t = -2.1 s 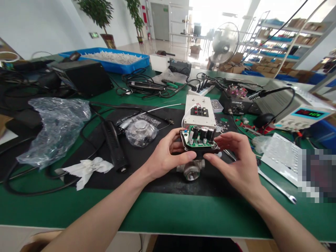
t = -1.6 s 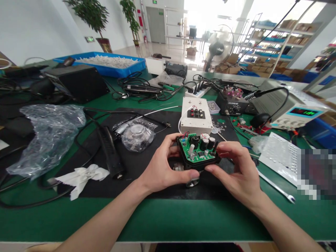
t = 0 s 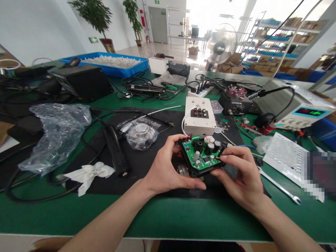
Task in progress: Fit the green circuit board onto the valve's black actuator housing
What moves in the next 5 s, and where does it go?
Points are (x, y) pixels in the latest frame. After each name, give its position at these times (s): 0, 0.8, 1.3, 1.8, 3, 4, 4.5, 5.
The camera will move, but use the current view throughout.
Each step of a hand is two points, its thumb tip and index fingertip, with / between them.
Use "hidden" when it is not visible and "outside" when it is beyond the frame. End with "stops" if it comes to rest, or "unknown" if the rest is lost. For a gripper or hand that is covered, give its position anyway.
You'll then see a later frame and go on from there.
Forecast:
steel valve with black actuator housing and green circuit board: (200, 160) (197, 155) (192, 148) (199, 162) (201, 169) stops
left hand: (201, 189)/(187, 138) (194, 161)/(187, 133) (183, 143)/(186, 132) (186, 148)/(193, 139) (194, 158)/(204, 156) (194, 157)/(203, 155) (194, 153)/(204, 155) (196, 162)/(205, 151)
right hand: (213, 170)/(221, 159) (205, 159)/(218, 133) (196, 145)/(198, 127) (207, 180)/(210, 135) (211, 190)/(211, 140) (211, 191)/(211, 140) (209, 187)/(210, 138) (210, 189)/(210, 138)

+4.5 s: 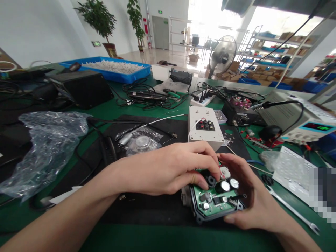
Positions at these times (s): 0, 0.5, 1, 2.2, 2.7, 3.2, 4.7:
steel valve with black actuator housing and green circuit board: (213, 198) (214, 198) (216, 198) (218, 200) (210, 188) (207, 182) (205, 169)
left hand: (209, 183)/(221, 185) (213, 196)/(223, 182) (206, 183)/(220, 184) (208, 190)/(217, 183) (196, 110)/(197, 109) (197, 109)/(197, 112) (197, 110)/(198, 112)
right hand: (223, 219)/(222, 157) (224, 221)/(222, 158) (224, 221)/(222, 159) (227, 224)/(224, 160) (218, 213)/(227, 156) (217, 192)/(229, 163) (218, 167)/(221, 155)

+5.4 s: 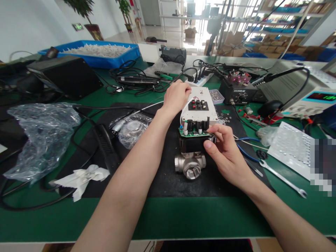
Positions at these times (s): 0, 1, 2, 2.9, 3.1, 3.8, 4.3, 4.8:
steel valve with black actuator housing and green circuit board: (193, 146) (193, 154) (201, 167) (204, 170) (204, 170) (202, 169) (202, 169) (199, 163)
left hand: (189, 90)/(190, 93) (189, 90)/(191, 93) (194, 113)/(209, 102) (188, 165)/(205, 163) (190, 165)/(206, 162) (190, 168)/(204, 160) (192, 168)/(204, 160) (180, 157)/(190, 120)
right hand: (206, 144)/(208, 132) (206, 162)/(210, 147) (219, 183)/(228, 174) (218, 185)/(226, 171) (218, 184)/(225, 172) (218, 185)/(226, 172) (218, 184)/(224, 176) (216, 178)/(222, 168)

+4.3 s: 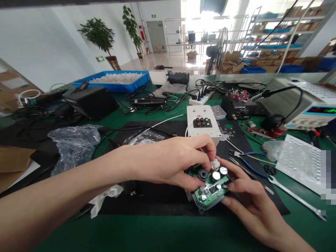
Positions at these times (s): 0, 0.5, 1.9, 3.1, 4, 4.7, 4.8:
steel valve with black actuator housing and green circuit board: (209, 185) (207, 180) (198, 162) stops
left hand: (200, 185)/(210, 177) (189, 174)/(196, 141) (193, 156)/(184, 139) (192, 110)/(195, 107) (194, 110)/(194, 109) (194, 110)/(196, 112) (194, 111)/(196, 112)
right hand: (226, 201)/(230, 192) (224, 195)/(227, 185) (205, 163)/(207, 146) (207, 163)/(209, 147) stops

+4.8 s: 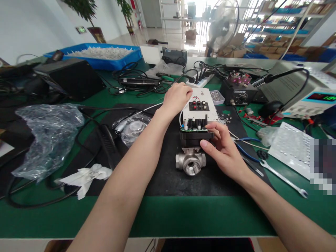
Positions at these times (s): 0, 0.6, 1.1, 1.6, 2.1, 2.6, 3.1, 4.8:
left hand: (190, 93)/(192, 95) (192, 93)/(192, 94) (193, 93)/(193, 94) (190, 92)/(192, 95) (191, 92)/(192, 95) (190, 92)/(192, 95) (190, 92)/(192, 95) (191, 122)/(186, 119)

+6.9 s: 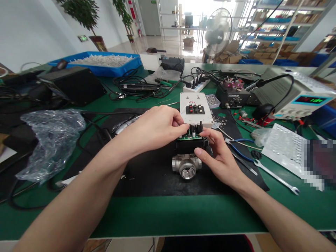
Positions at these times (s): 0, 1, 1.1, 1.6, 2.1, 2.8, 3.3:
left hand: (188, 127)/(183, 131) (187, 128)/(183, 131) (187, 128)/(183, 131) (188, 128)/(182, 131) (188, 127)/(182, 130) (189, 126)/(183, 130) (180, 101)/(179, 105)

